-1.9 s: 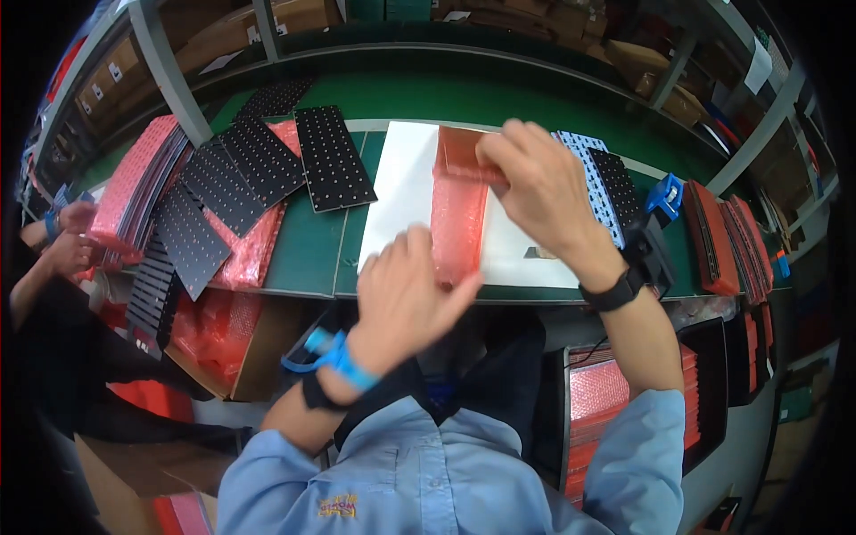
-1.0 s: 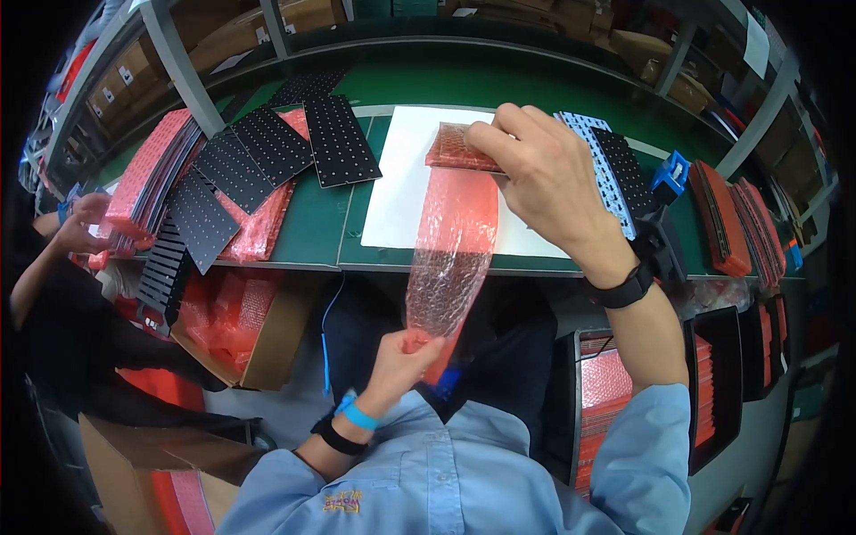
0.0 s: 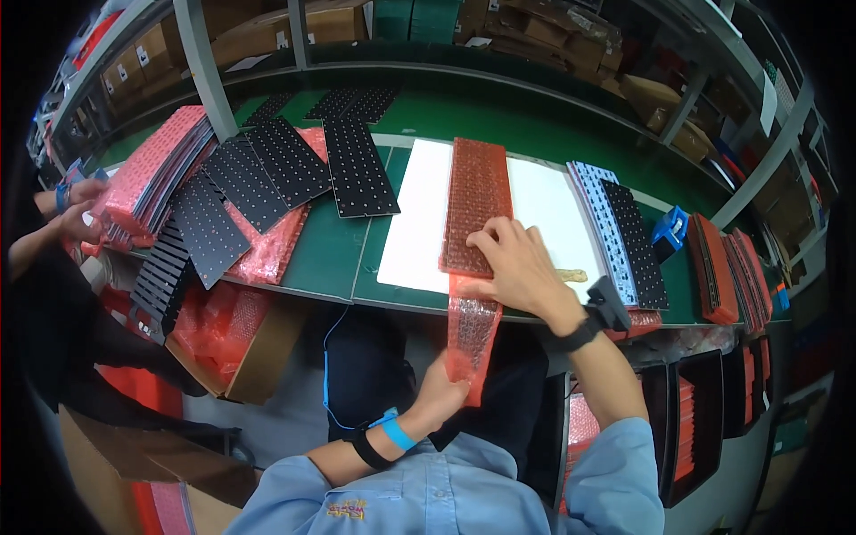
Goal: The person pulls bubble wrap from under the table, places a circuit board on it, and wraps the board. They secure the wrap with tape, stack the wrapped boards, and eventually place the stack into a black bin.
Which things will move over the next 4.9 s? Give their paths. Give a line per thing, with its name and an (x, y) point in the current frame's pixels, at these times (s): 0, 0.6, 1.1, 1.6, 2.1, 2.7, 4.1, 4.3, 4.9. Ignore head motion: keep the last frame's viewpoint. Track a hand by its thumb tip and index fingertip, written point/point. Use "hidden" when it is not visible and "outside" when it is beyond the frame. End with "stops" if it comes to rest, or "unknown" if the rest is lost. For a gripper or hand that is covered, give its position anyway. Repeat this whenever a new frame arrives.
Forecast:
bubble-wrapped stack of boards: (479, 205) (483, 209) (511, 195) (510, 216) (510, 216) (510, 216) (469, 205) (479, 196) (473, 189)
pink bubble wrap strip: (472, 332) (472, 321) (494, 317) (484, 325) (481, 309) (440, 320) (453, 334) (462, 327) (467, 286)
black circuit board: (372, 103) (372, 103) (372, 103) (372, 103) (372, 103) (372, 103) (372, 103) (372, 103) (520, 117)
left hand: (468, 379)/(476, 364) (457, 269)/(447, 239) (498, 257)/(513, 229) (468, 285)/(480, 277) (441, 309)/(439, 299) (437, 338)/(449, 340) (434, 354)/(455, 358) (410, 351)/(422, 341) (470, 287)/(485, 266)
right hand: (477, 279)/(483, 243) (486, 325)/(504, 317) (506, 328)/(507, 330) (484, 352)/(497, 347) (493, 343)/(503, 330) (451, 376)/(452, 372) (475, 287)/(467, 262) (485, 277)/(478, 251) (511, 128)/(526, 123)

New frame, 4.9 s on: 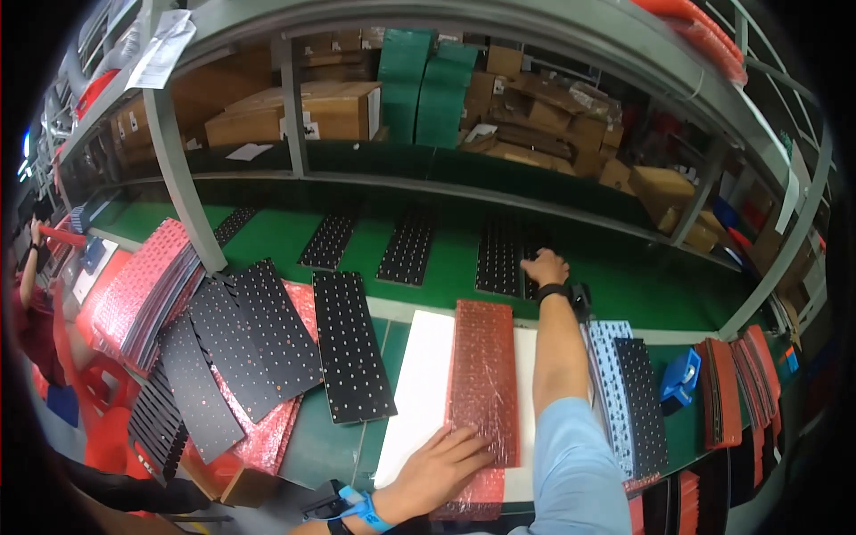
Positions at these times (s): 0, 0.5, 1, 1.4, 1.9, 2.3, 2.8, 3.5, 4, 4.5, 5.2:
bubble-wrapped stack of boards: (483, 381) (456, 402) stops
black circuit board: (538, 261) (496, 364) (488, 387) stops
black circuit board: (499, 257) (499, 257) (525, 266) (551, 253) (287, 287) (225, 450) (231, 397) (199, 432) (159, 461) hidden hidden
black circuit board: (407, 249) (407, 249) (407, 249) (407, 249) (407, 249) (407, 249) (491, 216) (206, 420) (188, 462) hidden hidden
black circuit board: (328, 241) (328, 241) (328, 241) (328, 241) (328, 241) (328, 241) (328, 241) (328, 241) (461, 252) (573, 360) (713, 390)
left hand: (474, 472)/(491, 453) (442, 459)/(451, 441) (327, 482)/(329, 436) (244, 458)/(221, 407) (289, 441)/(296, 390) (229, 457)/(248, 416) (250, 420)/(267, 371) (207, 450)/(237, 393) (208, 493)/(235, 439) unknown
right hand: (525, 262)/(541, 253) (479, 368)/(508, 338) (526, 292)/(546, 272) (526, 270)/(550, 262) (382, 359)/(371, 316) (410, 260)/(428, 241) (484, 241)/(507, 221) (365, 263)/(388, 232) (462, 236)/(477, 226) (554, 380)/(579, 349) (694, 404)/(714, 390)

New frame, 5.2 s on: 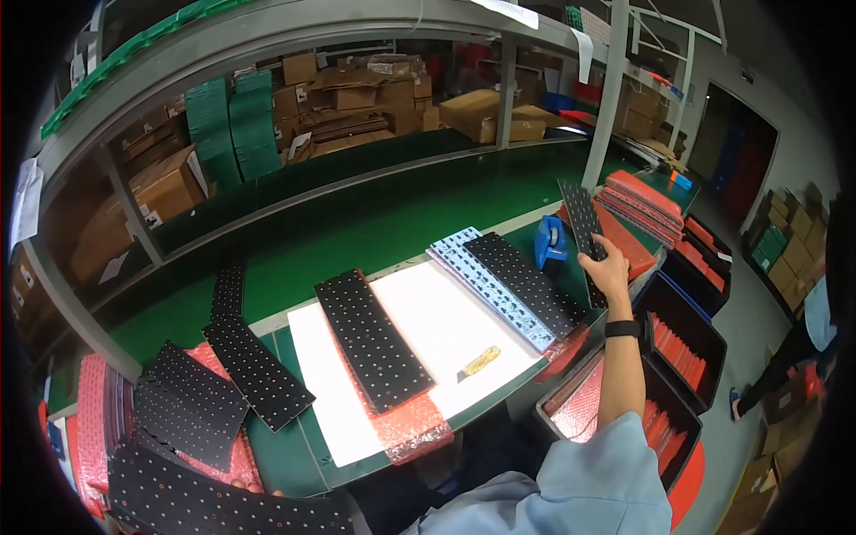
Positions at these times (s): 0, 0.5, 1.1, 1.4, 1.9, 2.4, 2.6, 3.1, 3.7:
black circuit board: hidden (288, 464) outside hidden hidden outside outside stops
black circuit board: hidden (335, 445) outside outside outside outside outside outside outside
black circuit board: (586, 238) (576, 259) (569, 321) (569, 321) hidden hidden hidden hidden hidden
black circuit board: (198, 388) (198, 388) (198, 388) (201, 385) (175, 371) (164, 362) (160, 355) (153, 361) (131, 368)
black circuit board: (181, 417) (181, 417) (181, 417) (181, 417) (181, 417) (181, 417) (181, 417) (181, 417) (155, 397)
right hand: (578, 259)/(592, 238) (574, 273)/(592, 251) (228, 402)/(218, 384) (196, 406)/(188, 371) (163, 372)/(163, 370) (155, 362)/(156, 372) (147, 346)/(153, 357) (146, 348)/(145, 338) (171, 378)/(173, 378)

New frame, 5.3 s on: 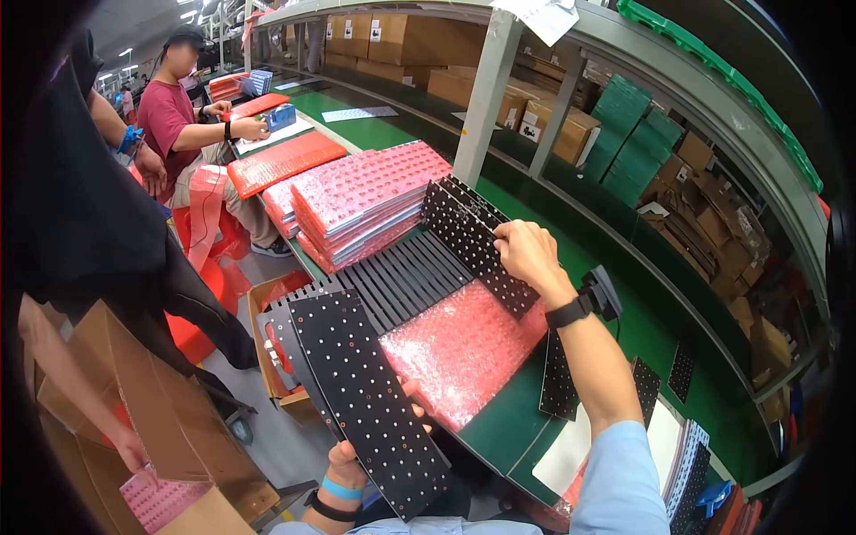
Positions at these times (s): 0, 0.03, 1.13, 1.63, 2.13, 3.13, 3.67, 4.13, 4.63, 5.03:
black circuit board: (305, 381) (303, 382) (365, 392) (321, 388) (295, 401) (379, 314) (388, 296) (478, 272) (472, 262) (478, 264)
black circuit board: (365, 401) (365, 402) (391, 390) (386, 410) (360, 419) (472, 258) (478, 257) hidden hidden hidden
black circuit board: (682, 370) (682, 370) (700, 367) (701, 342) (486, 257) hidden hidden hidden hidden hidden
black circuit board: (479, 250) (478, 249) (501, 253) (501, 253) hidden hidden hidden hidden hidden hidden
left hand: (349, 447)/(391, 377) (348, 447)/(391, 378) (351, 444)/(388, 371) (372, 457)/(401, 382) (345, 457)/(380, 389) (391, 297)/(398, 300) (411, 284)/(435, 292) (441, 308)/(456, 304) (435, 369)/(441, 338) (406, 393)/(416, 364)
right hand: (502, 241)/(499, 234) (502, 239)/(499, 233) (680, 365)/(696, 370) (702, 323)/(711, 316) (494, 241)/(492, 238) (484, 256)/(497, 254) (432, 336)/(440, 300) (503, 278)/(502, 268) (496, 261)/(500, 259) (537, 194)/(539, 196)

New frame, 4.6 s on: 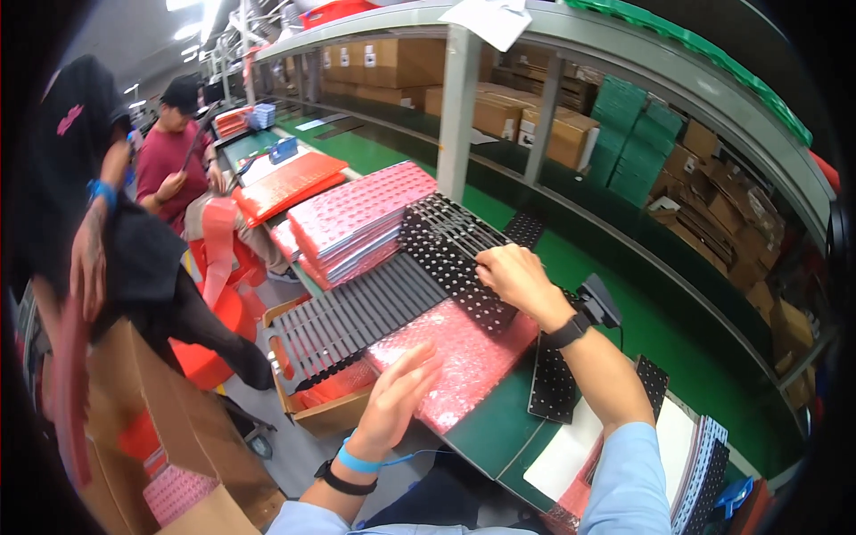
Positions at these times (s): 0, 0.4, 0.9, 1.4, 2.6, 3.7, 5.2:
bubble-wrapped stack of boards: (628, 410) (628, 410) (628, 410) (628, 410) (628, 410) (628, 410) (639, 469)
black circuit board: (651, 384) (651, 384) (651, 384) (651, 384) (651, 384) (630, 427) hidden
black circuit board: (523, 230) (523, 230) (551, 244) (615, 212) (443, 288) stops
left hand: (418, 372)/(430, 344) (393, 395)/(407, 370) (361, 413)/(378, 393) (367, 415)/(387, 399) (442, 438)/(471, 415) (587, 463)/(611, 430) outside
right hand: (483, 268)/(488, 266) (521, 200)/(525, 201) (530, 252)/(554, 244) (639, 232)/(635, 222) (613, 346)/(617, 315) (636, 433)/(653, 406) (574, 484)/(591, 455)

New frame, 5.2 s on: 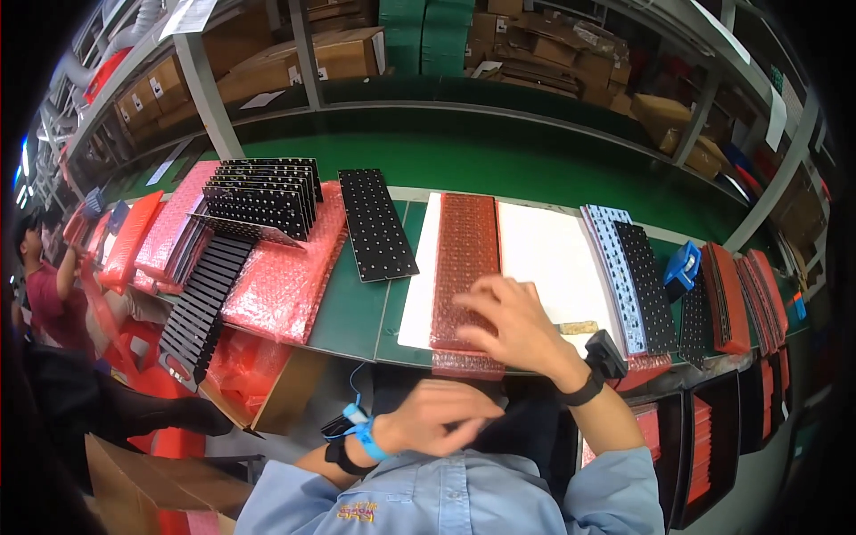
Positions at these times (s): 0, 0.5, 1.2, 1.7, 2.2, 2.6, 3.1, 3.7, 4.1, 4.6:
bubble-wrapped stack of boards: (467, 267) (457, 269) (457, 269) (457, 269) (474, 256) (482, 151) (483, 253) (480, 215) stops
pink bubble wrap strip: (467, 364) (467, 364) (467, 364) (467, 364) (486, 363) (480, 283) (481, 346) (482, 332) (479, 319) (468, 408)
black circuit board: (376, 223) (369, 173) (472, 236) (468, 262) (475, 259) hidden hidden hidden hidden hidden
knife with taped handle: (576, 328) (576, 328) (576, 328) (576, 328) (576, 328) (576, 328) (576, 328) (547, 319) (515, 313) (597, 336)
left hand: (477, 418)/(497, 409) (388, 357)/(404, 350) (415, 239)/(441, 238) (441, 263)/(435, 249) (473, 356)/(489, 331) (478, 352)/(491, 330) (461, 384)/(470, 365) (473, 291)/(482, 269) (469, 369)/(471, 348) (476, 451)/(482, 443)
right hand: (459, 326)/(454, 290) (380, 216)/(386, 206) (445, 272)/(454, 260) (447, 269)/(452, 251) (477, 207)/(478, 188) (494, 137)/(495, 103) (547, 331)/(550, 303) (544, 319)/(541, 308) (503, 312)/(490, 305) (504, 313)/(500, 297)

